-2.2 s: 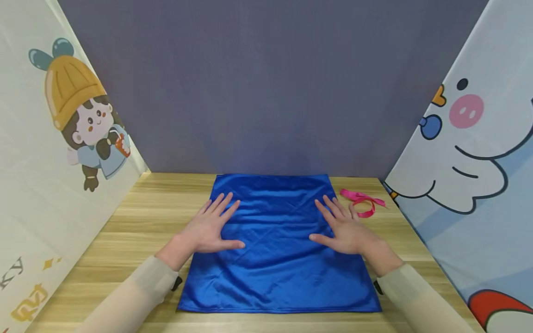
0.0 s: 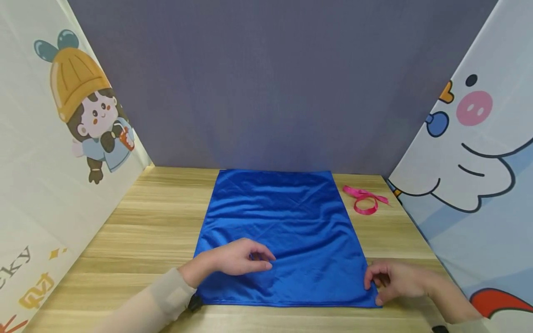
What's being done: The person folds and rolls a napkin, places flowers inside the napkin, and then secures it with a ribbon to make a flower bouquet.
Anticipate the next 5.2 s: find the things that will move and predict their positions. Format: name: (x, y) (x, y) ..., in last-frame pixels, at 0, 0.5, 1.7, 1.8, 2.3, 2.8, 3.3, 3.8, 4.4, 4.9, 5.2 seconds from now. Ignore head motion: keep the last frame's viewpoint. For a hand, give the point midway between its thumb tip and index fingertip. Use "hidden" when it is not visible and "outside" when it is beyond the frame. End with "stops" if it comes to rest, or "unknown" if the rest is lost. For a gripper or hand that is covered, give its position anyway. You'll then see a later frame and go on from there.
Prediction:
blue satin napkin: (278, 227) (278, 227) (277, 227) (277, 227) (277, 227) (276, 226) (274, 225) (273, 224) (269, 223) (264, 221) (260, 219)
left hand: (273, 266) (274, 265) (285, 270) (293, 275) (299, 278) (294, 271) (288, 261) (280, 252) (263, 246) (250, 245) (241, 243)
right hand: (377, 298) (379, 300) (360, 251) (358, 243) (352, 227) (345, 216) (337, 206) (325, 196) (309, 183) (294, 170) (284, 162)

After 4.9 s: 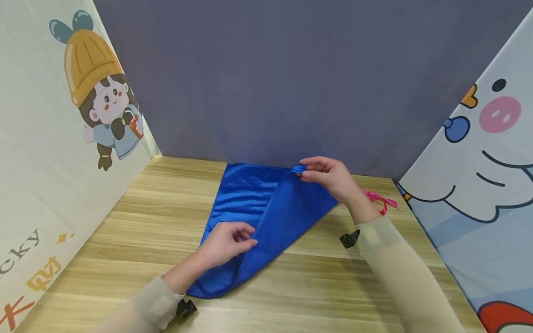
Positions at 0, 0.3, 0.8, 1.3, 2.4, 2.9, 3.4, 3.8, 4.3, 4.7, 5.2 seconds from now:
blue satin napkin: (272, 218) (267, 216) (260, 209) (255, 205) (246, 207) stops
left hand: (257, 242) (249, 239) (232, 233) (218, 221) (206, 226) (207, 225) (209, 225) (211, 229) (210, 227) (211, 233) (215, 239)
right hand: (306, 168) (296, 160) (276, 143) (259, 133) (247, 163) (262, 196) (262, 195) (266, 197) unknown

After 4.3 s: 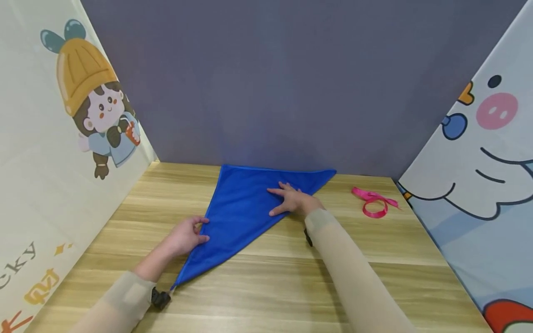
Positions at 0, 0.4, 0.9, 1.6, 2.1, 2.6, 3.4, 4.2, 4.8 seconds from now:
left hand: (209, 233) (211, 239) (214, 245) (214, 254) (235, 229) (237, 233) (241, 233) unknown

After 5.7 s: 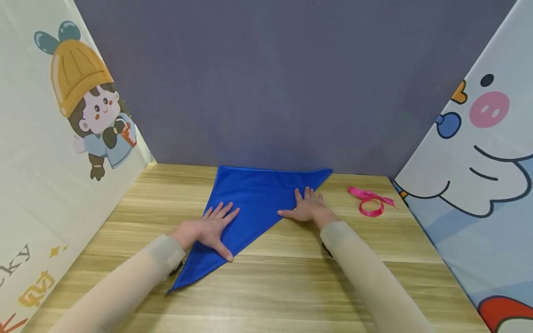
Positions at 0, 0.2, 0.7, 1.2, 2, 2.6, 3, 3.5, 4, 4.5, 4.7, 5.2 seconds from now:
blue satin napkin: (245, 209) (245, 209) (247, 210) (258, 212) (268, 212) stops
right hand: (291, 201) (294, 198) (300, 198) (310, 198) (319, 197) unknown

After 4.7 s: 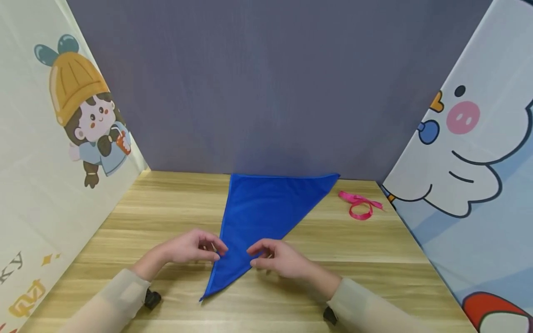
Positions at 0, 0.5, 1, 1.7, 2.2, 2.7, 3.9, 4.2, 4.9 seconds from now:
left hand: (222, 258) (218, 266) (216, 267) (217, 265) (220, 264) (220, 260) (220, 267) stops
right hand: (251, 261) (229, 275) (228, 285) (230, 278) stops

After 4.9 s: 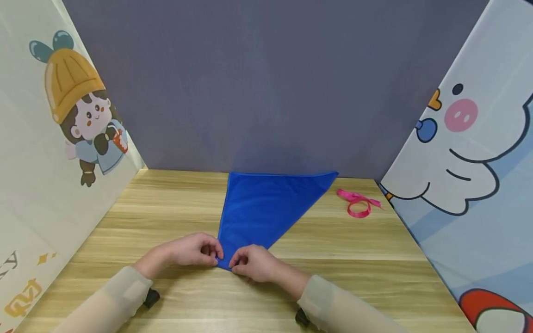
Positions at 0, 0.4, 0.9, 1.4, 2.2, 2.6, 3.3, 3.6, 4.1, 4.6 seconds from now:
left hand: (219, 265) (218, 265) (220, 261) (221, 259) (225, 251) (226, 255) (227, 252) (228, 250) (231, 247) (232, 244)
right hand: (232, 275) (234, 276) (234, 274) (233, 275) (237, 266) (238, 268) (238, 270) (240, 267) (242, 263) (243, 264)

